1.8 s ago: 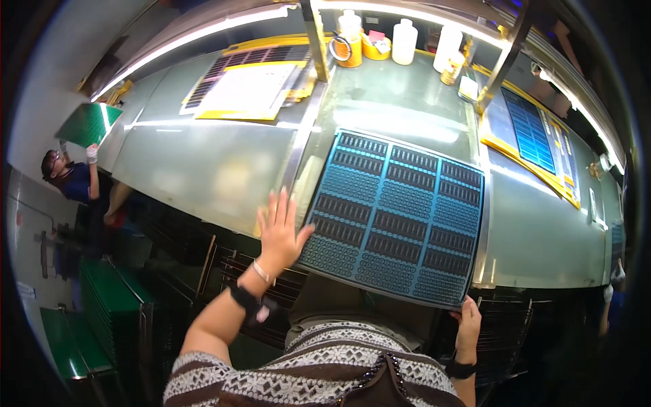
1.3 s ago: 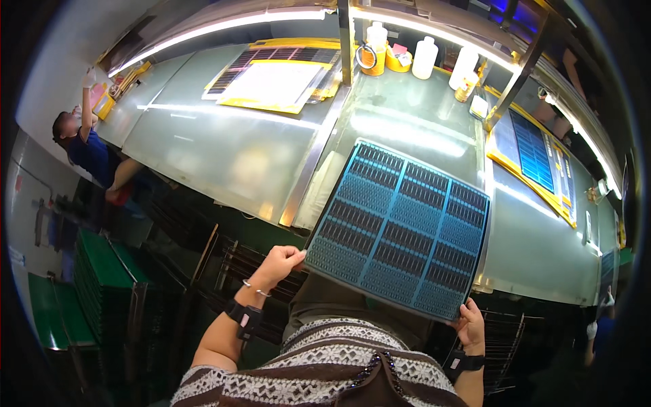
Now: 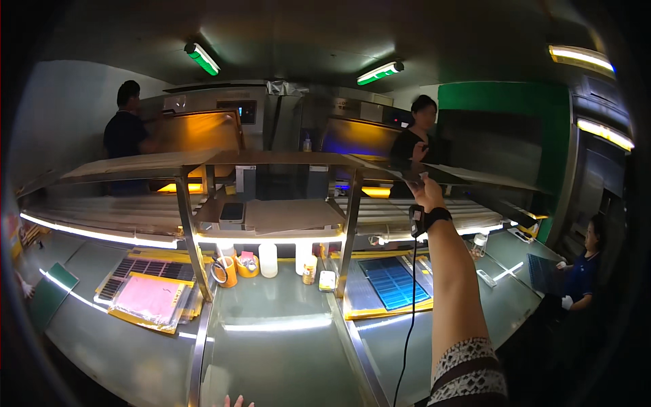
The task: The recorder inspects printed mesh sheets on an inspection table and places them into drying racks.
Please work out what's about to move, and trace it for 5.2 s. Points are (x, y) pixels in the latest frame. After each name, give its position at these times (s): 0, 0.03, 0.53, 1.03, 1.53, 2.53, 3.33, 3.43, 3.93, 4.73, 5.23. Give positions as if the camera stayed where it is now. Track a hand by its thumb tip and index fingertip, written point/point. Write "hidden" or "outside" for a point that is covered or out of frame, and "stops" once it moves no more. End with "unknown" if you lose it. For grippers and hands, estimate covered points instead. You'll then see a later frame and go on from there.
right hand: (422, 173)/(418, 169) (421, 174)/(416, 170) (413, 357)/(409, 347) (411, 401)/(418, 386) (355, 404)/(351, 389) outside/(330, 391) outside/(336, 391) unknown

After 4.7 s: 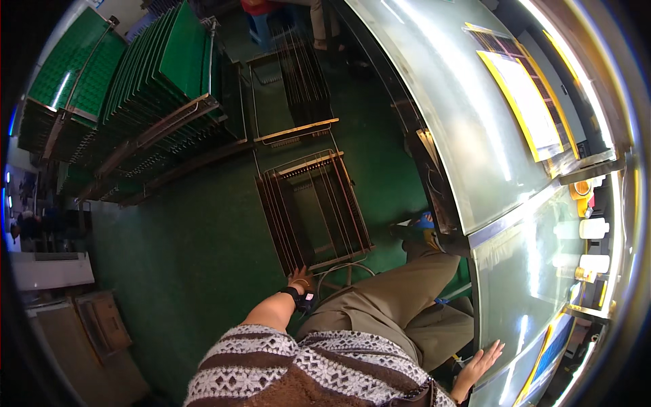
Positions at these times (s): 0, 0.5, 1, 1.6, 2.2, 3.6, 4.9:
left hand: (314, 290)/(312, 273) (319, 285)/(316, 275) (314, 285)/(313, 275) (313, 268)/(305, 259) (314, 265)/(306, 259) (323, 264)/(318, 265) (437, 276)/(436, 272)

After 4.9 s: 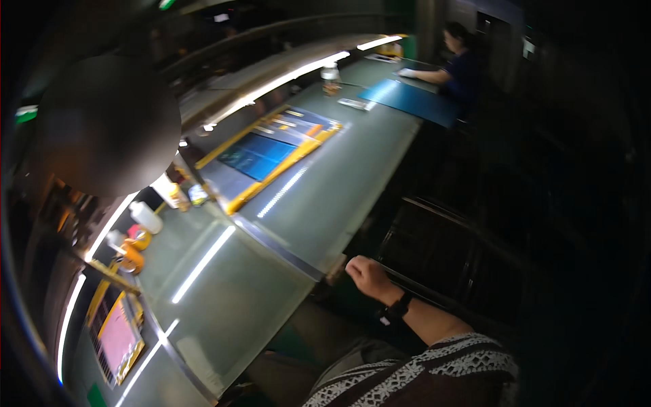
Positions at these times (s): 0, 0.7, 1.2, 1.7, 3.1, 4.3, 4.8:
left hand: (267, 371)/(266, 370) (267, 370)/(266, 369) (272, 385)/(271, 385) outside (255, 376)/(266, 372) (248, 380)/(260, 375) (254, 397)/(259, 391)
right hand: (348, 271)/(351, 272) (416, 237)/(418, 238) (415, 235)/(420, 238) (430, 212)/(431, 212) (298, 343)/(303, 350) (301, 307)/(308, 315) (305, 280)/(303, 279)

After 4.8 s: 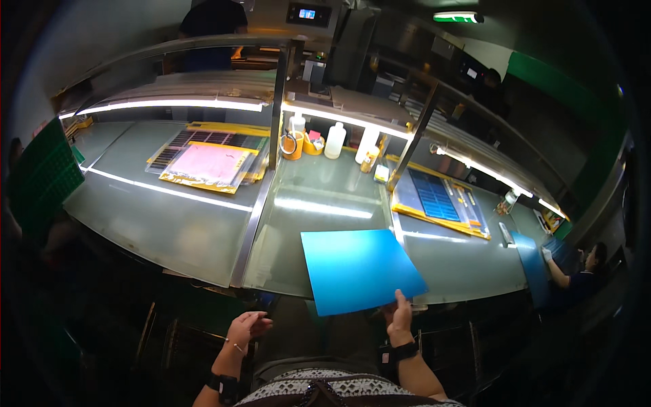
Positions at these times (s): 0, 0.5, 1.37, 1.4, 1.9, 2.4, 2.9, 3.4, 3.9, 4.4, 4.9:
plain glossy teal-blue panel: (359, 271) (379, 217) (350, 256) (350, 256) (350, 256) (350, 256) hidden hidden hidden hidden hidden
left hand: (257, 313)/(265, 314) (261, 281)/(255, 269) (268, 289)/(247, 267) (269, 287)/(248, 265) (279, 278)/(256, 258) (320, 364)/(300, 349) unknown
right hand: (394, 291)/(392, 290) (395, 262)/(395, 237) (403, 305)/(405, 277) (404, 304)/(405, 276) (415, 304)/(409, 271) (412, 290)/(406, 264) (290, 403)/(279, 383) unknown

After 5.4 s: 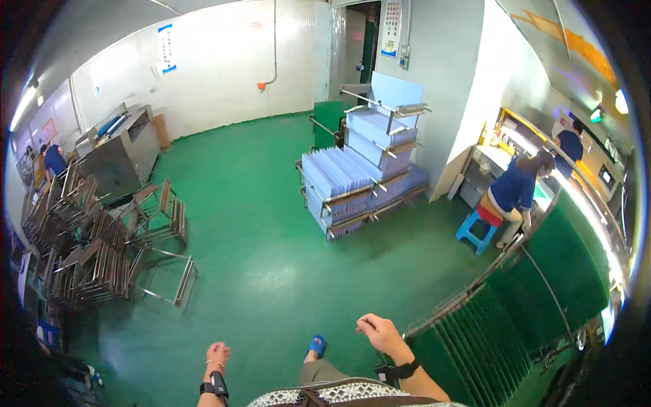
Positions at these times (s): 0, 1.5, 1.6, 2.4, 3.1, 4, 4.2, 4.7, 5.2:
left hand: (223, 348)/(224, 348) (360, 139)/(360, 143) (361, 138)/(361, 141) (345, 97)/(348, 101) (352, 102)/(353, 104) (339, 98)/(331, 91) (336, 97)/(330, 92) (340, 96)/(333, 91) (345, 94)/(338, 87)
right hand: (361, 323)/(361, 322) (445, 139)/(445, 142) (443, 137)/(443, 140) (424, 116)/(424, 119) (425, 114)/(423, 116) (421, 115)/(421, 117) (421, 115)/(420, 117) (420, 116)/(419, 118) (416, 118)/(417, 119)

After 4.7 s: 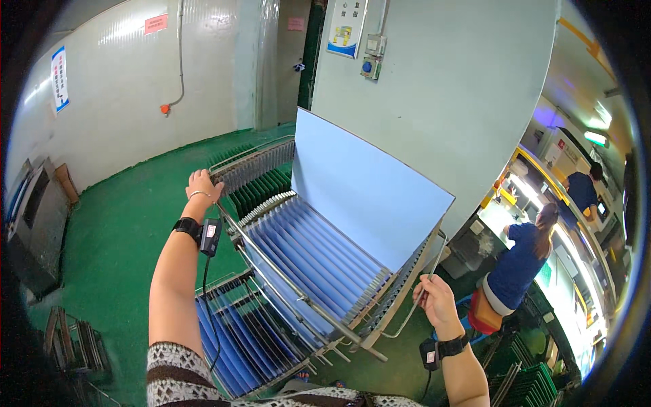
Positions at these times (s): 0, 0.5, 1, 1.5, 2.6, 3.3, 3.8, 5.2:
large pale lavender-blue panel: (368, 188) (368, 188) (368, 188) (363, 188) (376, 140) (404, 115) (267, 175) outside
slotted metal drying rack: (325, 249) (327, 244) (313, 242) (313, 242) (313, 242) (313, 242) hidden (315, 217)
left hand: (221, 185)/(207, 170) (234, 176)/(220, 155) (237, 178)/(222, 165) (262, 276)/(252, 251) (313, 292)/(306, 260) (250, 160)/(297, 140) (66, 343)/(85, 288) unknown
right hand: (426, 279)/(421, 281) (414, 294)/(414, 289) (454, 267)/(450, 273) (402, 159)/(407, 160) (424, 91)/(429, 93) (565, 97)/(563, 107) (531, 197)/(521, 208) (424, 233)/(429, 242)

